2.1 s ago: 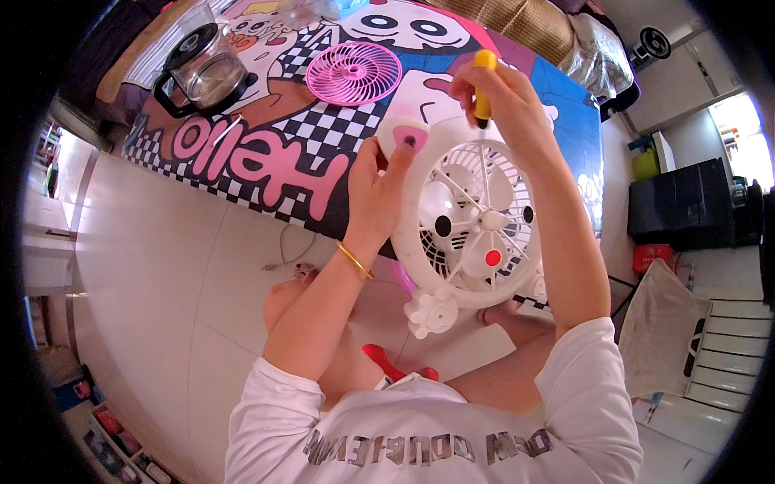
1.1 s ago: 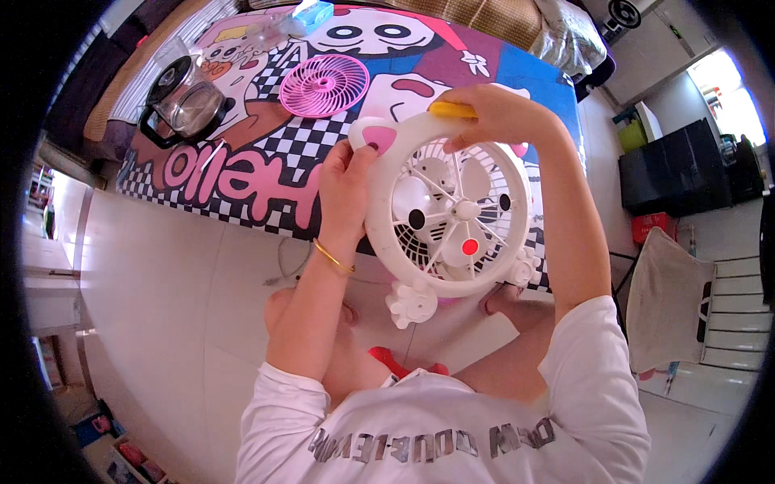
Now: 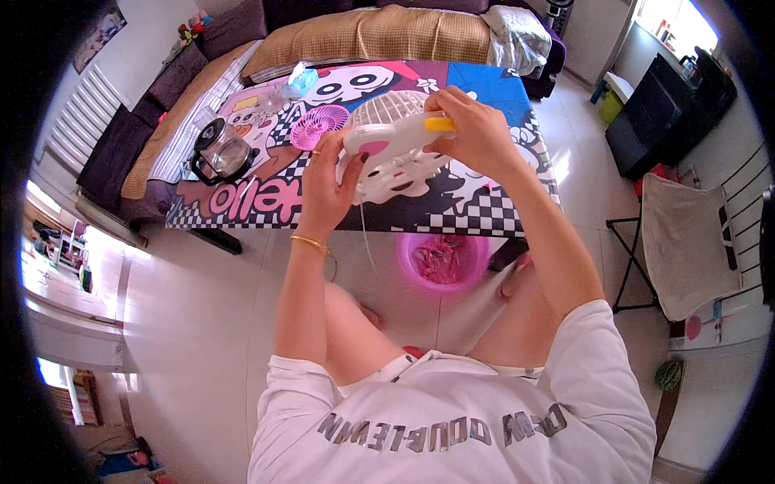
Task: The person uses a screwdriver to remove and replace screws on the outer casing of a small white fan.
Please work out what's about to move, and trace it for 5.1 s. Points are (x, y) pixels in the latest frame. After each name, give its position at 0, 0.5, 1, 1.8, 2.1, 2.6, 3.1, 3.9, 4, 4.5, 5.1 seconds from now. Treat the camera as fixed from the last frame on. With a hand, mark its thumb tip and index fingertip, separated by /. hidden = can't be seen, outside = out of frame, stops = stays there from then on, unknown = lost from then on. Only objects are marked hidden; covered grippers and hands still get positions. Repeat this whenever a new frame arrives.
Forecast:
small white fan: (397, 143) (406, 164) (423, 185) (426, 190) stops
yellow-handled screwdriver: (443, 125) (445, 191) (440, 260) (446, 268) (456, 270) (464, 235) (462, 241) (451, 245) (450, 246) (443, 249) (448, 253)
left hand: (360, 149)/(354, 130) (382, 211)/(385, 197) (411, 244)/(419, 235) (415, 257)/(425, 248) (422, 255)/(432, 249) (435, 261)/(441, 252) stops
right hand: (430, 144)/(433, 106) (445, 194)/(444, 167) (442, 246)/(437, 232) (442, 260)/(438, 243) (446, 266)/(441, 245) (452, 225)/(459, 226) (447, 237)/(459, 231) (444, 255)/(431, 237) (446, 256)/(431, 238) (449, 255)/(443, 239) (446, 261)/(438, 252)

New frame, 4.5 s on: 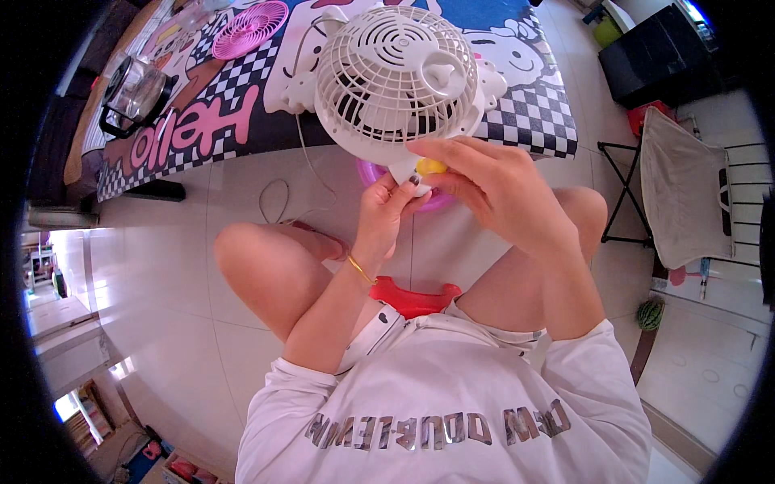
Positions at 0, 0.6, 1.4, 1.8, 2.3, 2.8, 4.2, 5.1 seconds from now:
yellow-handled screwdriver: (430, 167) (438, 174) (443, 169) (433, 163) (449, 161) (444, 172) hidden hidden
right hand: (440, 176)/(429, 152) (433, 185)/(422, 172) (427, 169)/(426, 158) (445, 175)/(426, 164) (429, 163)/(439, 150) (444, 183)/(433, 174) (439, 179)/(439, 162) (431, 177)/(421, 158)

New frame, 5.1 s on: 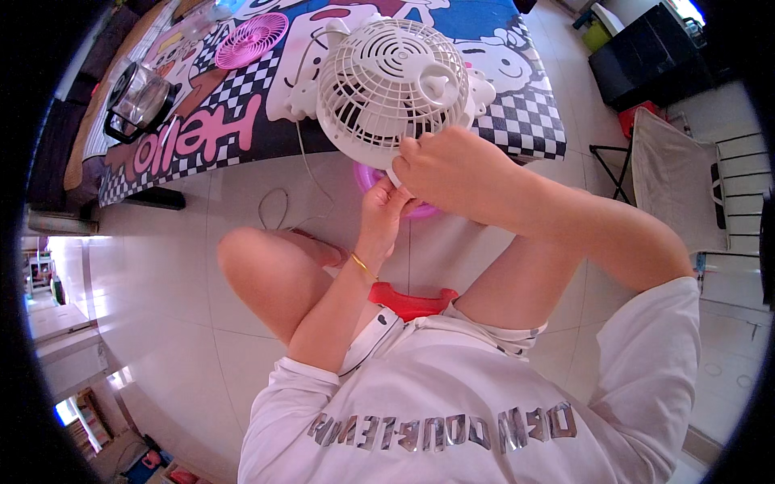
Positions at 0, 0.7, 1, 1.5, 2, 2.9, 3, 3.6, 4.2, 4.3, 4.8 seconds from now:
yellow-handled screwdriver: hidden hidden hidden hidden hidden hidden hidden (420, 156) (433, 141) (436, 139) (447, 126)
right hand: (425, 179)/(415, 161) (423, 182)/(411, 170) (424, 177)/(419, 163) (427, 183)/(416, 168) (423, 176)/(416, 159) (417, 170)/(405, 156) (420, 174)/(407, 164) (425, 150)/(424, 133) (434, 163)/(425, 153) (433, 161)/(425, 151) (473, 137)/(469, 126)

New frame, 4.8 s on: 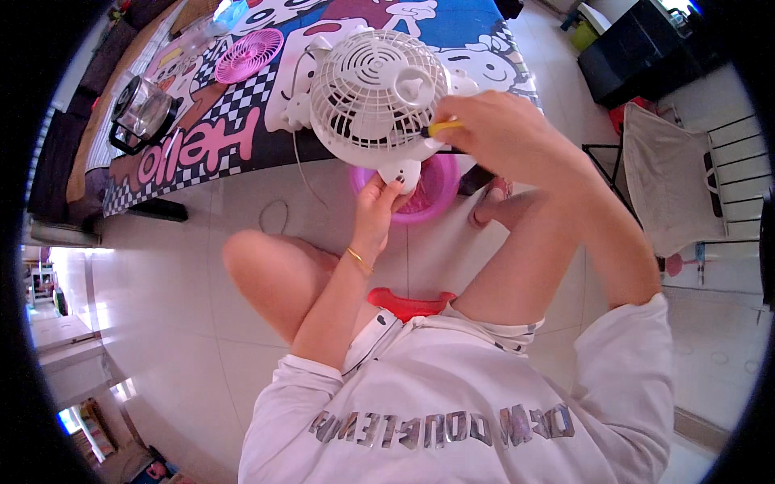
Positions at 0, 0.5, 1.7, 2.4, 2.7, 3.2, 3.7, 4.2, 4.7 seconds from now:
small white fan: (380, 98) (387, 101) (383, 96) (368, 84) stops
yellow-handled screwdriver: (438, 128) (456, 172) (472, 144) (465, 75) (507, 70) (489, 82) (479, 88) (489, 81) (468, 100)
left hand: (402, 176)/(405, 163) (404, 175)/(399, 159) (311, 152)/(316, 150) (364, 163)/(368, 158) (378, 163)/(379, 157) (399, 158)/(399, 151) (394, 157)/(396, 152) (377, 153)/(390, 151) (378, 153)/(391, 153)
right hand: (462, 137)/(459, 127) (430, 171)/(435, 176) (454, 139)/(456, 149) (452, 70)/(458, 71) (487, 64)/(490, 74) (478, 87)/(483, 83) (474, 90)/(482, 86) (478, 85)/(482, 81) (455, 101)/(461, 95)

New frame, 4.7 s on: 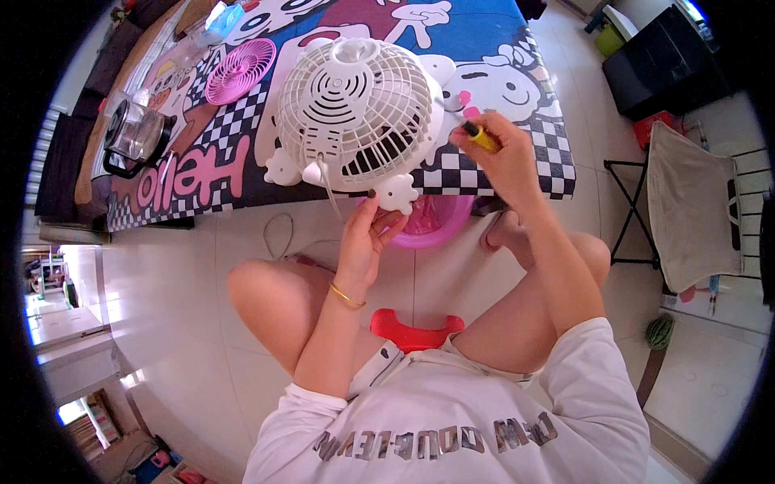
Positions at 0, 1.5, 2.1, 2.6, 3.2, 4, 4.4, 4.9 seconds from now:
yellow-handled screwdriver: (477, 134) (428, 211) (455, 215) (510, 177) (507, 120) (515, 120) (494, 142) (445, 155)
left hand: (373, 193)/(389, 189) (373, 193)/(389, 193) (383, 195)/(395, 191) (381, 207)/(385, 198) (365, 212)/(373, 204) (346, 209)/(357, 203) (352, 208)/(360, 198) (355, 202)/(362, 193)
right hand: (461, 135)/(469, 127) (414, 207)/(403, 188) (438, 204)/(439, 191) (487, 150)/(503, 160) (498, 118)/(499, 108) (503, 116)/(508, 110) (469, 135)/(472, 137) (423, 159)/(434, 158)

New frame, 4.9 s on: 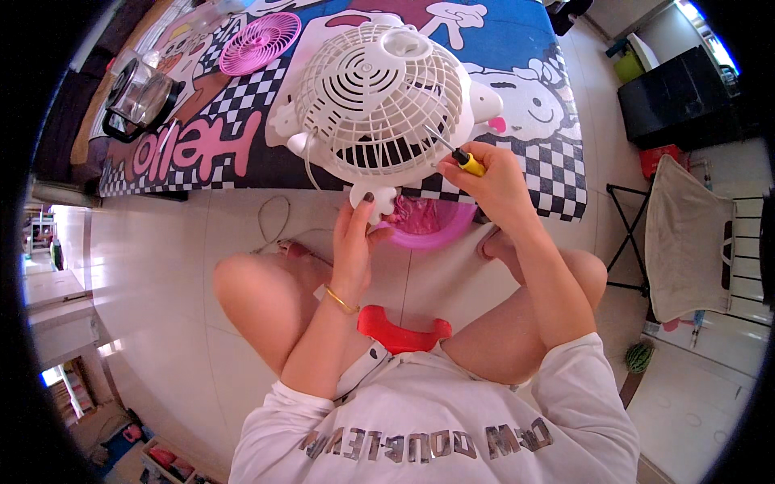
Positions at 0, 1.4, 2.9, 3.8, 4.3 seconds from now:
yellow-handled screwdriver: (467, 162) (470, 151) (448, 167) (425, 166) (431, 159)
left hand: (367, 197)/(373, 188) (367, 193)/(376, 186) (404, 171)/(420, 162) stops
right hand: (445, 163)/(454, 164) (460, 158)/(475, 147) (449, 169)/(455, 147) (427, 160)/(420, 127) (444, 153)/(433, 127)

